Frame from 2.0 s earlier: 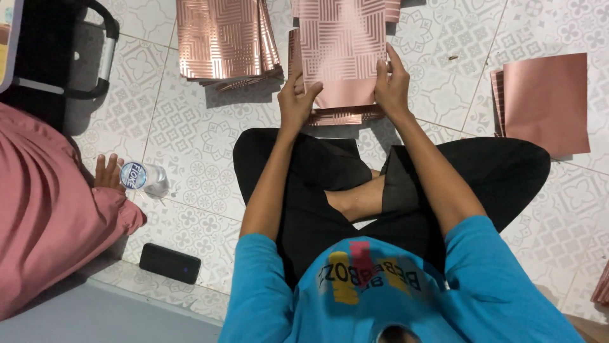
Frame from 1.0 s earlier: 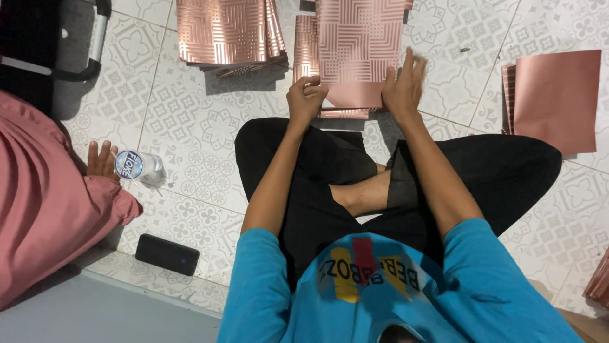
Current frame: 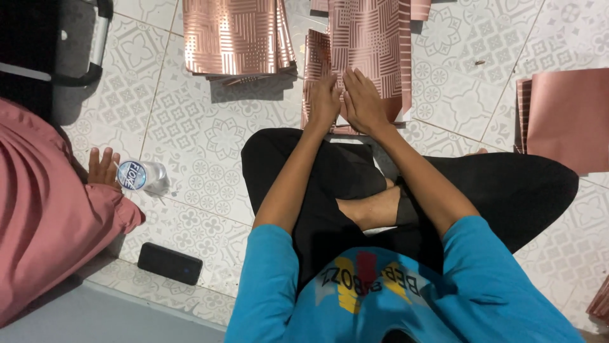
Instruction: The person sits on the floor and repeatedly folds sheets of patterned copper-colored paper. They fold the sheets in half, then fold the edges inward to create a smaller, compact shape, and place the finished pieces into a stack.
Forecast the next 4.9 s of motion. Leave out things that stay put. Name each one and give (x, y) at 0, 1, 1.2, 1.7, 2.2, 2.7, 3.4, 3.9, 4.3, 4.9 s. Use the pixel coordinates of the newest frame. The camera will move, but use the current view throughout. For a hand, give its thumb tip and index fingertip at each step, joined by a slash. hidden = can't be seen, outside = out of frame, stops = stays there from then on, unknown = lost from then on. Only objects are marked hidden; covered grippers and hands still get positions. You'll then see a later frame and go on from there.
folded patterned copper-pink paper: (366, 57) (361, 58) (362, 57) (385, 51) (406, 72) (403, 73) (396, 78) (386, 77) (362, 80) (356, 87)
left hand: (341, 87)/(338, 74) (341, 104)/(344, 89) (345, 101)/(326, 70) (341, 96)/(339, 86) (364, 63)/(356, 40) (349, 49)/(348, 28) (341, 44)/(338, 53) (343, 13)/(338, 9) (321, 24)/(323, 24) (325, 46)/(324, 32)
right hand: (343, 94)/(342, 74) (336, 45)/(339, 22) (337, 42)/(339, 19) (402, 19)/(443, 2) (442, 45)/(443, 38) (469, 37)/(456, 22) (467, 27)/(448, 46) (462, 1)/(438, 13) (395, 14)/(411, 36) (385, 32)/(388, 18)

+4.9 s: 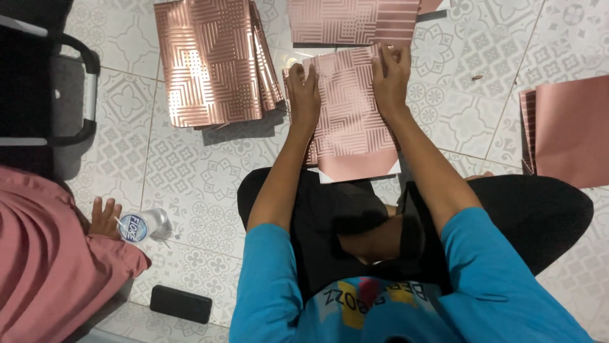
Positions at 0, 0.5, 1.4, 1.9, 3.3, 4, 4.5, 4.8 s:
folded patterned copper-pink paper: (351, 114) (351, 111) (353, 112) (352, 113) (382, 91) (395, 142) (412, 143) (414, 131)
left hand: (315, 76)/(312, 63) (312, 79)/(319, 52) (329, 97)/(317, 58) (331, 107)/(327, 77) (284, 164)/(287, 110) (400, 176)/(386, 124) (410, 170)/(408, 139) (412, 177)/(388, 163)
right hand: (376, 56)/(378, 42) (370, 66)/(359, 44) (359, 90)/(359, 52) (364, 107)/(363, 79) (425, 107)/(422, 94) (385, 164)/(409, 110) (417, 158)/(436, 145) (423, 157)/(425, 125)

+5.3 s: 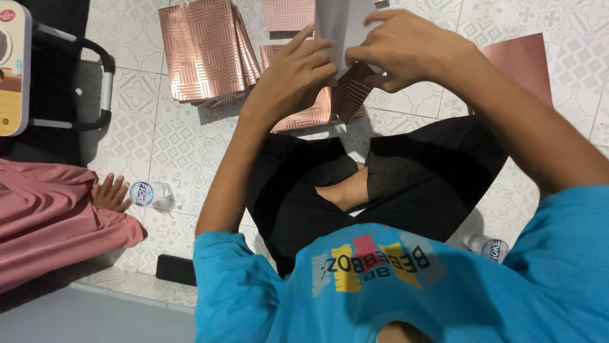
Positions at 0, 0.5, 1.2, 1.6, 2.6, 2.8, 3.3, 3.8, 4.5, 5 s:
folded patterned copper-pink paper: (346, 50) (343, 54) (338, 46) (335, 51) (339, 58) (337, 56) (337, 56) (337, 57) (337, 53) (329, 36)
left hand: (330, 76)/(327, 73) (313, 70)/(316, 71) (303, 43)/(312, 54) (295, 69)/(313, 54) (333, 90)/(326, 75) (330, 90)/(326, 78) (332, 92)/(330, 84) (334, 90)/(329, 84) (317, 61)/(331, 23) (318, 58)/(318, 59)
right hand: (367, 77)/(362, 63) (363, 86)/(336, 74) (359, 74)/(377, 64) (357, 69)/(349, 53) (347, 88)/(353, 74) (347, 85)/(351, 75) (348, 87)/(345, 83) (336, 88)/(340, 83) (373, 64)/(367, 66) (348, 77)/(354, 47)

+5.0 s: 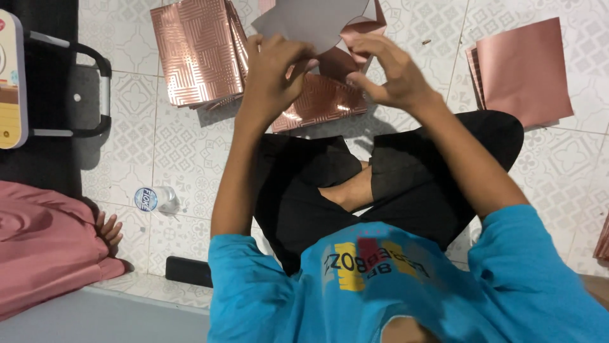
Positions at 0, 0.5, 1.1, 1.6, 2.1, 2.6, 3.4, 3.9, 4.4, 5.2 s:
folded patterned copper-pink paper: (325, 36) (319, 38) (323, 35) (320, 31) (307, 30) (302, 34) (317, 29) (322, 18) (348, 31) (344, 34)
left hand: (314, 61)/(314, 62) (311, 67)/(313, 51) (316, 61)/(318, 62) (323, 57)/(313, 67) (311, 55)/(315, 66) (313, 64)/(316, 73) (338, 73)/(312, 89) (292, 47)/(293, 53) (331, 70)/(316, 39) (337, 64)/(331, 58)
right hand: (347, 78)/(352, 47) (328, 71)/(328, 59) (331, 68)/(330, 68) (329, 66)/(328, 65) (341, 65)/(337, 62) (328, 72)/(328, 68) (359, 59)/(354, 58) (362, 51)/(352, 36) (341, 56)/(330, 44) (338, 53)/(345, 52)

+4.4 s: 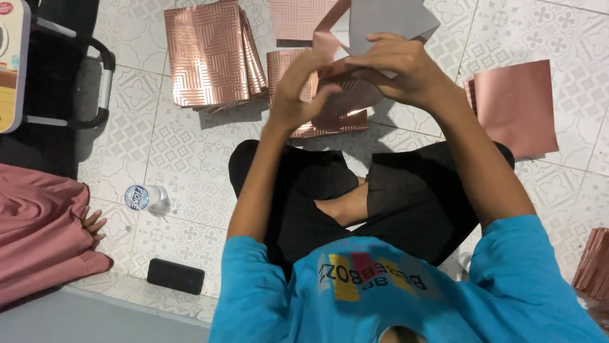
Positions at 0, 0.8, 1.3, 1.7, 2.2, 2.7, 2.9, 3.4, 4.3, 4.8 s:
folded patterned copper-pink paper: (364, 52) (358, 55) (359, 53) (361, 57) (364, 56) (336, 58) (342, 48) (341, 57) (349, 61) (342, 60)
left hand: (342, 87)/(332, 57) (348, 83)/(343, 76) (343, 88)/(337, 79) (327, 91)/(332, 83) (324, 94)/(337, 79) (306, 38)/outside (345, 89)/(334, 55) (320, 86)/(319, 81) (349, 107)/(344, 68) (342, 93)/(336, 77)
right hand: (354, 75)/(346, 63) (351, 72)/(359, 72) (361, 74)/(366, 70) (344, 84)/(341, 84) (358, 92)/(374, 79) (375, 71)/(369, 79) (353, 74)/(349, 83) (344, 93)/(335, 81) (378, 88)/(347, 50) (358, 76)/(361, 61)

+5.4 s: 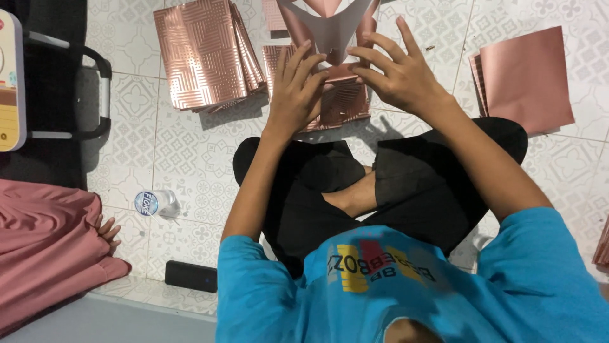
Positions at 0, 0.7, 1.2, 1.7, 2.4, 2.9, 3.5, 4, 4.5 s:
folded patterned copper-pink paper: (331, 50) (330, 51) (326, 51) (325, 49) (322, 48) (321, 42) stops
left hand: (332, 84)/(327, 75) (329, 82)/(324, 78) (325, 80)/(326, 76) (324, 82)/(322, 80) (332, 86)/(318, 86) (307, 64)/(310, 40) (321, 78)/(319, 60) (310, 73)/(315, 75) (311, 70)/(316, 77)
right hand: (353, 70)/(355, 68) (353, 75)/(358, 70) (350, 76)/(345, 73) (336, 77)/(334, 74) (354, 66)/(352, 66) (341, 86)/(347, 66) (328, 77)/(329, 70) (325, 74)/(328, 76) (323, 75)/(328, 76)

